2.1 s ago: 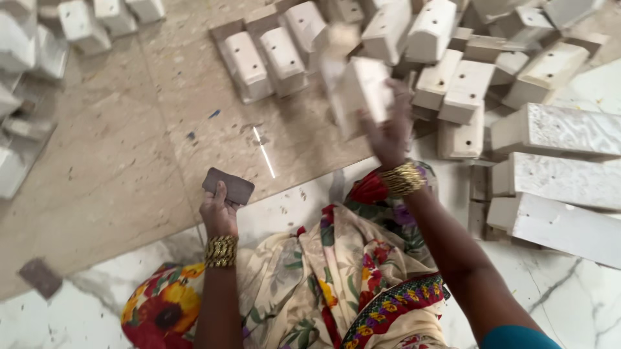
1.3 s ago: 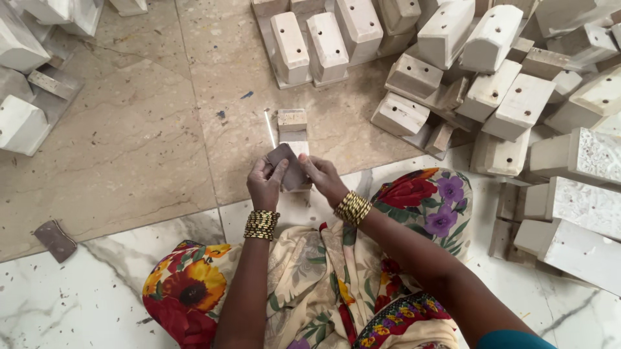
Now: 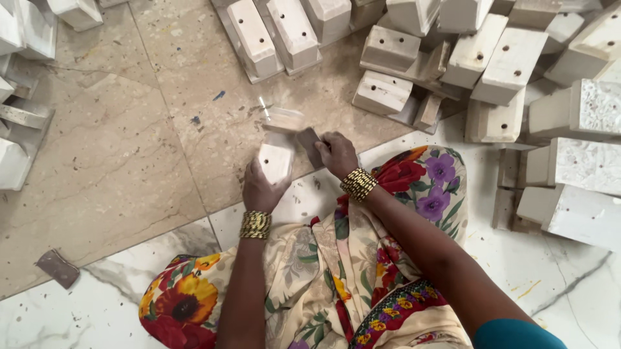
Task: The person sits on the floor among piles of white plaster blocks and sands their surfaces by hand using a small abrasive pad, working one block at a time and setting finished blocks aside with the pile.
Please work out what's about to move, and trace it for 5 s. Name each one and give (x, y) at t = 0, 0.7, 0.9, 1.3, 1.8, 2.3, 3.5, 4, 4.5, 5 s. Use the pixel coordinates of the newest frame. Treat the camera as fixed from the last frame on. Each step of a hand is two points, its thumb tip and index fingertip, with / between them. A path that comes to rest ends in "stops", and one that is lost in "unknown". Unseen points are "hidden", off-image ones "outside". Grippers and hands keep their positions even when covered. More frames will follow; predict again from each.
dark abrasive pad: (310, 145) (328, 157) (290, 142) (329, 166) (313, 124) hidden (339, 151) (323, 144) (332, 128) (321, 144)
white two-holed block on base: (278, 152) (294, 156) (290, 160) (294, 156) (295, 161) (293, 156) (295, 162) (282, 161) (268, 153) (278, 146)
left hand: (289, 177)/(254, 152) (302, 182)/(272, 153) (299, 181)/(269, 154) (302, 178)/(269, 155) (305, 179)/(273, 161) (306, 176)/(271, 149) (297, 186)/(271, 153) (284, 182)/(262, 149) (314, 166)/(298, 144) (288, 192)/(293, 173)
right hand: (317, 143)/(320, 141) (329, 160)/(331, 158) (294, 139)/(293, 138) (329, 165)/(333, 164) (311, 127)/(309, 128) (289, 137)/(296, 135) (341, 150)/(340, 149) (327, 138)/(327, 141) (337, 124)/(339, 123) (326, 144)/(326, 143)

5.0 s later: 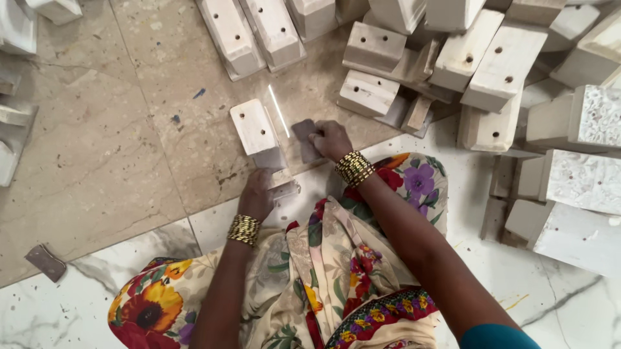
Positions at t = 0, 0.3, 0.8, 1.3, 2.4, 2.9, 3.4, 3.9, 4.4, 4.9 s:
dark abrasive pad: (306, 140) (294, 164) (288, 150) (317, 153) (322, 122) (260, 176) (278, 121) (285, 129) (336, 109) (334, 132)
white two-holed block on base: (260, 142) (262, 147) (257, 141) (254, 132) (269, 150) (288, 145) (287, 146) (289, 148) (286, 152) (281, 159)
left hand: (270, 189)/(275, 170) (298, 193)/(276, 175) (296, 180)/(272, 165) (291, 165)/(276, 154) (277, 175)/(238, 150) (287, 168)/(243, 146) (300, 165)/(269, 136) (300, 163)/(268, 138) (293, 172)/(262, 146) (289, 188)/(252, 154)
right hand: (311, 140)/(312, 139) (296, 155)/(302, 157) (294, 145)/(294, 148) (319, 151)/(326, 148) (327, 123)/(330, 116) (272, 185)/(259, 171) (281, 129)/(284, 119) (290, 139)/(284, 126) (341, 112)/(342, 108) (343, 134)/(340, 127)

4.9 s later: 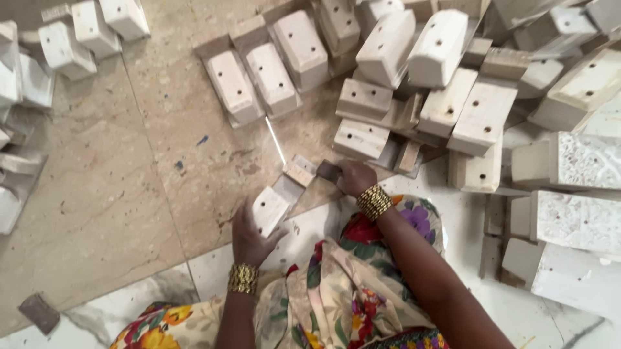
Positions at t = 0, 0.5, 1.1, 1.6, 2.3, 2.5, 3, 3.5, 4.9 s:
dark abrasive pad: (329, 172) (306, 155) (306, 163) (318, 164) (280, 167) (300, 175) (298, 148) (288, 162) (303, 158)
white two-holed block on base: (278, 201) (242, 74) (263, 63) stops
rounded white two-holed block on base: (438, 47) (438, 47) (443, 40) (289, 149) (282, 194) (283, 191) (282, 195) (282, 199) (291, 202)
left hand: (286, 228)/(250, 196) (261, 93)/(210, 81) (461, 69)/(410, 29) (285, 176)/(260, 151) (292, 212)/(263, 188) (291, 209)/(264, 186) (291, 209)/(261, 189) (295, 212)/(258, 181) (296, 226)/(274, 198)
right hand: (338, 173)/(335, 167) (316, 159)/(320, 157) (315, 168)/(317, 165) (318, 158)/(317, 154) (287, 175)/(285, 165) (308, 181)/(305, 174) (305, 148)/(306, 143) (299, 167)/(297, 159) (310, 156)/(309, 154)

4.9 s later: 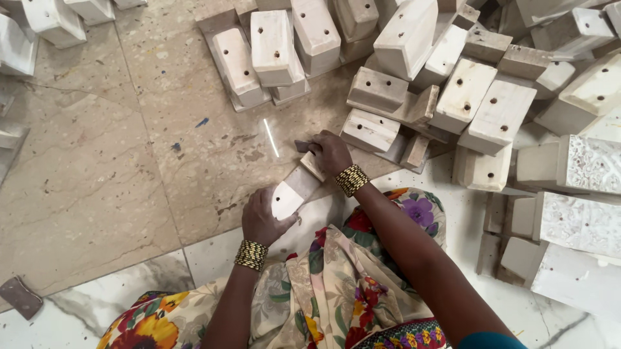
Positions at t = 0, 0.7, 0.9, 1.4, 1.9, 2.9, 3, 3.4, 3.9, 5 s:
dark abrasive pad: (306, 146) (286, 166) (305, 190) (299, 187) (326, 142) (292, 197) (303, 174) (312, 146) (311, 153) (309, 163)
rounded white two-holed block on base: (293, 192) (291, 189) (277, 177) (274, 174) (281, 176) (273, 175) (273, 175) (280, 171) (283, 175) (274, 180)
left hand: (296, 216)/(275, 187) (299, 210)/(273, 177) (290, 196)/(256, 175) (293, 192)/(256, 174) (277, 205)/(258, 172) (284, 180)/(246, 161) (279, 183)/(242, 170) (284, 216)/(263, 188) (288, 188)/(275, 154) (294, 195)/(274, 161)
right hand: (313, 144)/(312, 143) (286, 171)/(290, 163) (311, 191)/(307, 189) (299, 188)/(295, 189) (333, 143)/(334, 143) (303, 202)/(299, 197) (309, 183)/(311, 178) (321, 147)/(321, 141) (321, 153)/(318, 149) (317, 159)/(317, 156)

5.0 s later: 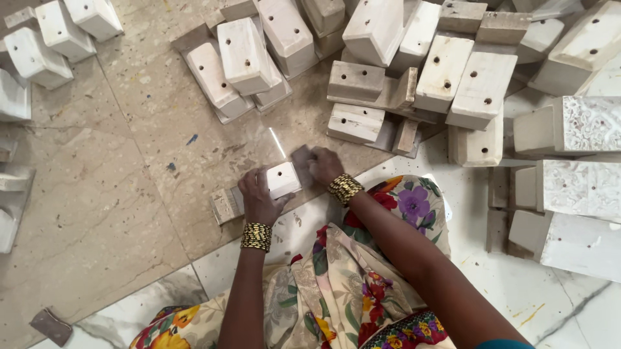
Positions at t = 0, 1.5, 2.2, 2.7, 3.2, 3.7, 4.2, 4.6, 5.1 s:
dark abrasive pad: (303, 164) (275, 182) (274, 174) (276, 74) (324, 66) (349, 88) (262, 211) (263, 184) (262, 144)
rounded white two-holed block on base: (269, 186) (275, 174) (301, 158) (271, 13) (272, 20) stops
angular white two-holed block on base: (374, 29) (374, 29) (374, 29) (374, 29) (373, 10) (390, 21) (264, 169) (274, 163) (272, 172)
left hand: (292, 197)/(267, 167) (277, 183)/(282, 173) (262, 173)/(264, 165) (266, 68)/(268, 60) (313, 61)/(318, 56) (337, 81)/(344, 69) (251, 210)/(251, 198) (253, 184)/(256, 176) (290, 186)/(253, 168)
right hand: (310, 158)/(310, 156) (288, 186)/(281, 174) (309, 186)/(318, 156) (278, 36)/(281, 8) (339, 21)/outside (346, 69)/(398, 10) (256, 196)/(265, 149) (279, 184)/(278, 175) (265, 148)/(261, 137)

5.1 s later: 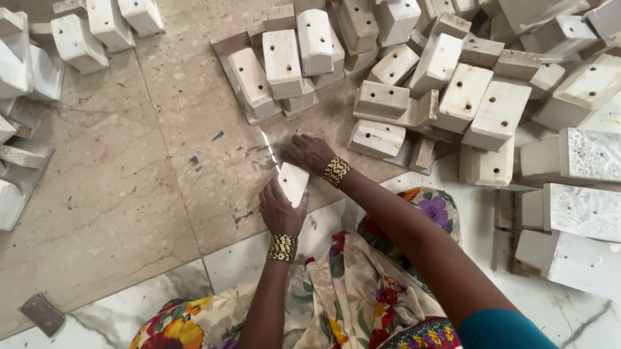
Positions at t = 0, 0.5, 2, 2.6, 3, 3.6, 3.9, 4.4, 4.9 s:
dark abrasive pad: (284, 151) (347, 150) (274, 202) (312, 215) (323, 154) (311, 166) (343, 165) (306, 192) (316, 157)
angular white two-holed block on base: (292, 178) (289, 188) (296, 171) (293, 175) (296, 180) (300, 180) (288, 177) (251, 171) (288, 179)
left hand: (307, 194)/(274, 172) (293, 206)/(267, 182) (242, 188)/(266, 171) (304, 189)/(272, 170) (303, 200)/(276, 172) (308, 196)/(281, 172) (289, 196)/(268, 166) (284, 198)/(237, 182) (297, 219)/(264, 180)
right hand: (287, 155)/(284, 144) (353, 151)/(355, 149) (284, 203)/(281, 194) (318, 212)/(317, 213) (330, 157)/(331, 153) (314, 170)/(312, 164) (346, 163)/(348, 163) (313, 193)/(313, 190) (321, 154)/(323, 155)

